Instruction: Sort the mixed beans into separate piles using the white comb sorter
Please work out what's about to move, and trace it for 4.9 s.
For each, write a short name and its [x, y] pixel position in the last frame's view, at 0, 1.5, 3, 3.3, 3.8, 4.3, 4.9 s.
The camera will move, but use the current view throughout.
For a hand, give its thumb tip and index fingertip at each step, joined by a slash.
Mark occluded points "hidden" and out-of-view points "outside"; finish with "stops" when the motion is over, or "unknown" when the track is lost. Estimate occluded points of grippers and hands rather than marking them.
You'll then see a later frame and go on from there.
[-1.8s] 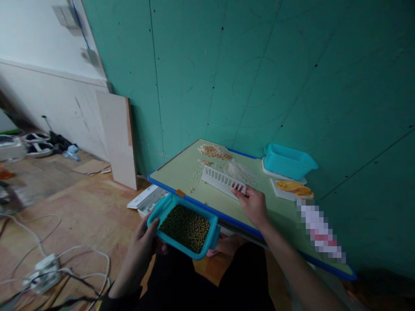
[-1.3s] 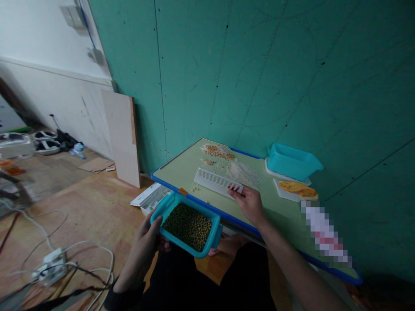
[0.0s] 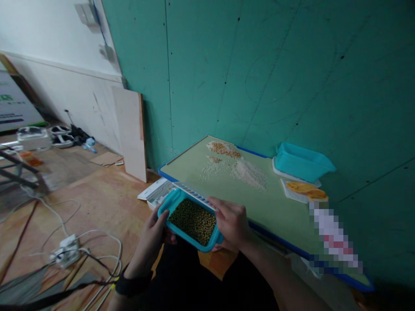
white slotted comb sorter: [195, 196] [236, 172] [234, 160] [230, 156] [225, 151] [216, 151] [213, 152]
right hand: [217, 206]/[204, 200] [246, 187]/[241, 183] [239, 164]/[239, 167] [235, 160]/[235, 163] [230, 156]/[231, 158] [221, 153]/[221, 154] [220, 155]/[219, 155]

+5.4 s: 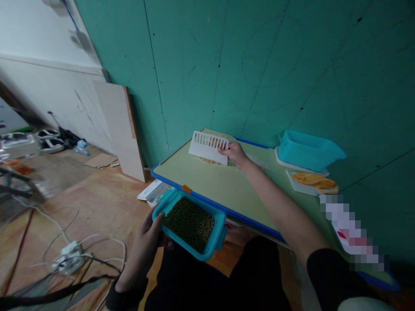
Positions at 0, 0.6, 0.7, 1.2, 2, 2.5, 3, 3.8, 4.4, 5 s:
white slotted comb sorter: [209, 148] [208, 148] [207, 149] [205, 150] [202, 154] [199, 156] [196, 157] [195, 160] [194, 162] [194, 164]
right hand: [217, 150]/[216, 149] [215, 151]/[215, 149] [215, 151]/[215, 150] [213, 152]/[214, 151] [211, 155]/[211, 153] [207, 158]/[208, 155] [206, 158]/[207, 155] [204, 161]/[205, 158] [205, 163]/[205, 159] [205, 165]/[204, 162]

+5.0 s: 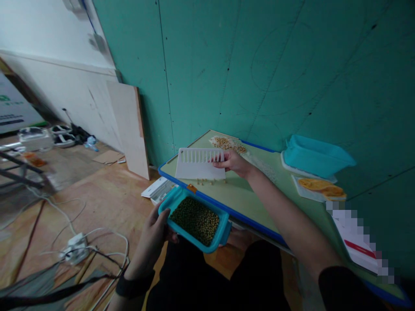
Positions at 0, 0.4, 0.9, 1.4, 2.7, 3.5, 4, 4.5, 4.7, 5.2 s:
teal plastic container of beans: [195, 220] [196, 219] [195, 219] [198, 220] [197, 220] [199, 222] [208, 230] [218, 239] [210, 236] [203, 228]
white slotted comb sorter: [200, 164] [203, 169] [204, 178] [226, 166] [218, 183] [216, 193] [270, 201] [268, 188] [262, 171] [258, 174]
right hand: [211, 166]/[210, 163] [211, 174]/[210, 169] [214, 185]/[212, 182] [235, 172]/[235, 170] [228, 190]/[225, 187] [227, 198]/[222, 196] [281, 215]/[276, 211] [281, 201]/[275, 200] [271, 179]/[270, 183] [269, 181]/[268, 186]

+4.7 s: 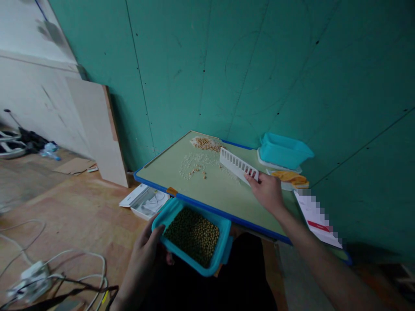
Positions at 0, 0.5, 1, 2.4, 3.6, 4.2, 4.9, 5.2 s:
teal plastic container of beans: [193, 237] [185, 230] [184, 227] [192, 229] [179, 224] stops
white slotted comb sorter: [239, 168] [236, 171] [238, 168] [231, 200] [221, 186] [218, 192] [198, 189] [195, 189]
left hand: [167, 223]/[165, 211] [161, 220]/[159, 210] [161, 217]/[157, 207] [168, 218]/[164, 208] [152, 213]/[149, 202] stops
right hand: [247, 175]/[247, 179] [246, 176]/[246, 181] [246, 174]/[247, 180] [245, 207]/[236, 203] [231, 191]/[228, 189] [229, 200]/[224, 196] [209, 194]/[206, 192] [206, 195]/[201, 192]

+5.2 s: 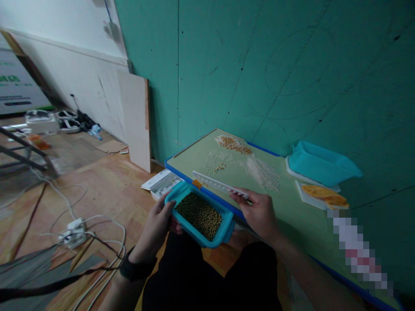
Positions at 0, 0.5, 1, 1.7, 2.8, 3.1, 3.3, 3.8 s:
white slotted comb sorter: [221, 186] [220, 189] [222, 192] [203, 200] [226, 155] [222, 158] [220, 158] [218, 160]
right hand: [232, 194]/[227, 190] [233, 197]/[227, 193] [235, 200]/[228, 196] [234, 216]/[213, 203] [234, 156]/[237, 156] [231, 158]/[234, 158] [230, 159]/[232, 159] [227, 161]/[230, 161]

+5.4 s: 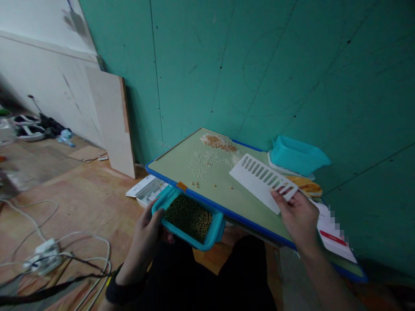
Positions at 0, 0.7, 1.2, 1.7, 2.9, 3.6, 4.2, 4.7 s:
white slotted comb sorter: [263, 182] [237, 222] [225, 206] [214, 197] [228, 160] [224, 162] [217, 165] [213, 168]
right hand: [272, 190]/[274, 191] [254, 231]/[249, 225] [242, 217]/[237, 214] [227, 205]/[225, 205] [237, 162]/[239, 161] [232, 163]/[235, 162] [226, 166]/[229, 165] [223, 170]/[226, 168]

